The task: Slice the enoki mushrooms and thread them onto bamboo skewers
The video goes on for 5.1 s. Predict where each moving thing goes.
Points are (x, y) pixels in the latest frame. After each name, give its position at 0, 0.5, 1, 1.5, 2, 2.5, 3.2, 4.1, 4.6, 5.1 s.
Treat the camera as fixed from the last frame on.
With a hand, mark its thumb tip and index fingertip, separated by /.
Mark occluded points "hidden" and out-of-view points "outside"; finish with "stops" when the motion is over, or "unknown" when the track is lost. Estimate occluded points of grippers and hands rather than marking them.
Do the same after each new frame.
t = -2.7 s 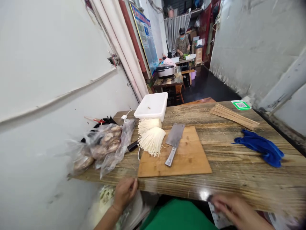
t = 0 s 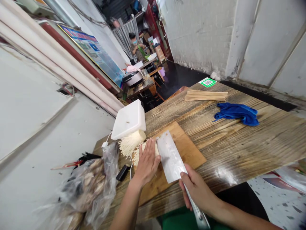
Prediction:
steel cleaver: (175, 164) (175, 163) (172, 161) (172, 160) (169, 160) (163, 155) (149, 163) (182, 130) (197, 136) (177, 159)
enoki mushroom slice: hidden hidden hidden hidden hidden hidden (135, 154) (168, 127) (170, 128) (170, 128)
left hand: (158, 156)/(155, 140) (160, 157)/(155, 141) (161, 158)/(155, 141) (162, 157)/(154, 141) (162, 157)/(153, 141) (160, 156)/(152, 141) (141, 159)/(134, 143) (180, 124)/(175, 119) (150, 131)/(149, 125) (157, 151)/(153, 139)
right hand: (177, 172)/(180, 179) (178, 173)/(181, 179) (172, 170)/(176, 174) (171, 170)/(175, 173) (165, 169)/(170, 172) (160, 168)/(163, 169) (137, 183)/(140, 180) (181, 137)/(181, 136) (199, 149)/(202, 153) (179, 167)/(183, 173)

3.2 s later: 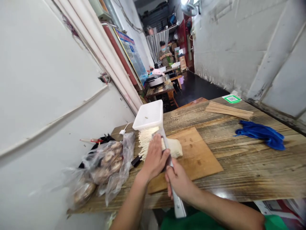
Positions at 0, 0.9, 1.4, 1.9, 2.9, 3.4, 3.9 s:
steel cleaver: (167, 157) (203, 136) (221, 144) (195, 160) (195, 163) stops
enoki mushroom slice: (160, 144) (185, 131) (189, 133) stops
left hand: (167, 150)/(161, 135) (201, 130)/(195, 125) (177, 128)/(173, 124) (178, 148)/(174, 137) stops
right hand: (164, 167)/(165, 167) (201, 142)/(202, 141) (225, 154)/(225, 160) (200, 166)/(202, 173) (199, 170)/(201, 179) stops

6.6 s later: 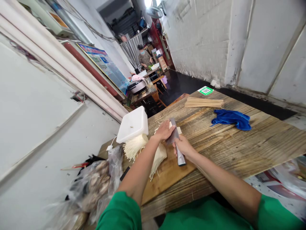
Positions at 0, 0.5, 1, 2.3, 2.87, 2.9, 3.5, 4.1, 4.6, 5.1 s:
steel cleaver: (175, 136) (208, 130) (177, 158) (167, 154) (165, 154) (166, 157) (156, 159) (162, 131) (190, 132) (176, 158)
enoki mushroom bunch: (158, 158) (158, 158) (152, 156) (145, 156) (141, 157) (141, 157) (142, 163) (142, 163) (142, 163) (148, 158)
enoki mushroom slice: (165, 128) (169, 132) (164, 135) (164, 135) (164, 135) (164, 135) (164, 135) (164, 135) hidden hidden
enoki mushroom slice: hidden hidden hidden hidden hidden hidden (144, 150) (150, 129) (165, 133) (157, 136)
left hand: (174, 125)/(168, 120) (174, 125)/(169, 123) (157, 151)/(153, 141) (159, 151)/(155, 142) (158, 151)/(154, 142) (158, 151)/(154, 142) (152, 152)/(147, 141) (160, 126)/(153, 119) (178, 128)/(173, 124) (158, 148)/(153, 140)
right hand: (175, 141)/(174, 140) (207, 141)/(209, 143) (182, 164)/(185, 169) (169, 161)/(172, 162) (166, 163)/(168, 163) (167, 164)/(169, 165) (156, 167)/(155, 167) (163, 139)/(162, 139) (191, 138)/(192, 138) (182, 165)/(184, 168)

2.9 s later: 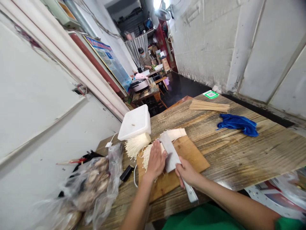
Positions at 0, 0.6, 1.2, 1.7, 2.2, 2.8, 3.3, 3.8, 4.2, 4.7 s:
steel cleaver: (172, 157) (163, 159) (171, 130) (198, 134) (184, 159) (185, 162) (183, 162) (180, 142) (180, 143) (183, 157)
enoki mushroom bunch: (153, 155) (159, 161) (159, 161) (159, 161) (156, 157) (157, 159) (157, 159) (157, 159) (157, 159) (155, 156)
enoki mushroom slice: hidden (154, 149) (162, 127) (172, 133) (168, 135) stops
left hand: (164, 151)/(159, 141) (158, 151)/(153, 140) (167, 125)/(160, 118) (184, 129)/(178, 124) (164, 148)/(158, 140) (162, 141)/(158, 145) (153, 143)/(153, 144) (152, 142)/(152, 144) (140, 154)/(137, 151) (167, 152)/(161, 141)
right hand: (174, 165)/(176, 166) (162, 167)/(162, 167) (171, 139)/(171, 139) (199, 140)/(200, 140) (190, 167)/(192, 170) (190, 169)/(192, 171) (188, 169)/(190, 171) (184, 147)/(185, 146) (185, 148)/(186, 149) (189, 163)/(191, 167)

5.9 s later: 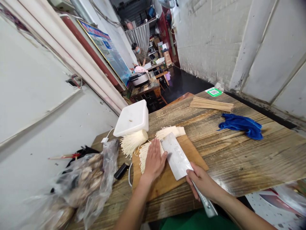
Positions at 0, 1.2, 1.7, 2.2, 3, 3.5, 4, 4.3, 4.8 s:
steel cleaver: (180, 162) (167, 151) (166, 153) (162, 164) (176, 134) (213, 144) (183, 164) (178, 169) (178, 171)
enoki mushroom bunch: (151, 155) (143, 157) (139, 162) (144, 186) (144, 186) (144, 186) (145, 176) (146, 182) (149, 169)
enoki mushroom slice: hidden hidden hidden (153, 149) (163, 126) (167, 134) stops
left hand: (165, 152)/(159, 140) (164, 151)/(157, 139) (164, 151)/(156, 139) (159, 151)/(152, 139) (176, 125)/(168, 119) (164, 132)/(155, 122) (159, 165)/(156, 144) (158, 161)/(150, 142) (164, 160)/(158, 145)
right hand: (184, 170)/(188, 175) (170, 161)/(172, 162) (167, 165)/(169, 165) (159, 173)/(160, 171) (175, 140)/(175, 139) (214, 152)/(216, 155) (188, 174)/(190, 176) (182, 180)/(184, 183) (182, 181)/(185, 186)

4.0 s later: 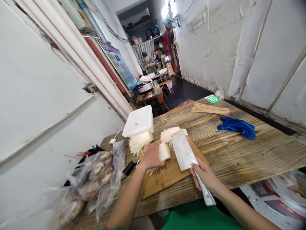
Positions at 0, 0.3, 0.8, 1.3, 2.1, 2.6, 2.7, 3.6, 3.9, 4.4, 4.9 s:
steel cleaver: (186, 156) (181, 161) (182, 164) (180, 163) (173, 155) (172, 158) (174, 166) (150, 144) (175, 132) (205, 133) (180, 161)
enoki mushroom bunch: (159, 155) (160, 157) (160, 152) (157, 153) (153, 158) (151, 158) (151, 158) (161, 157) (161, 157) (161, 157) (157, 155)
enoki mushroom slice: hidden hidden hidden hidden hidden hidden hidden (134, 133) (163, 128) (173, 134) (170, 132)
left hand: (165, 161)/(162, 142) (164, 156)/(157, 140) (169, 156)/(163, 143) (170, 155)/(164, 144) (169, 154)/(163, 143) (169, 153)/(161, 143) (169, 153)/(161, 142) (149, 136)/(138, 120) (175, 127)/(168, 120) (179, 125)/(174, 121) (164, 155)/(159, 145)
right hand: (190, 164)/(192, 166) (185, 169)/(187, 174) (185, 172)/(188, 176) (183, 171)/(186, 175) (175, 163)/(177, 166) (173, 166)/(176, 169) (174, 169)/(177, 172) (151, 155)/(153, 156) (175, 138)/(174, 138) (204, 142)/(205, 143) (185, 166)/(186, 170)

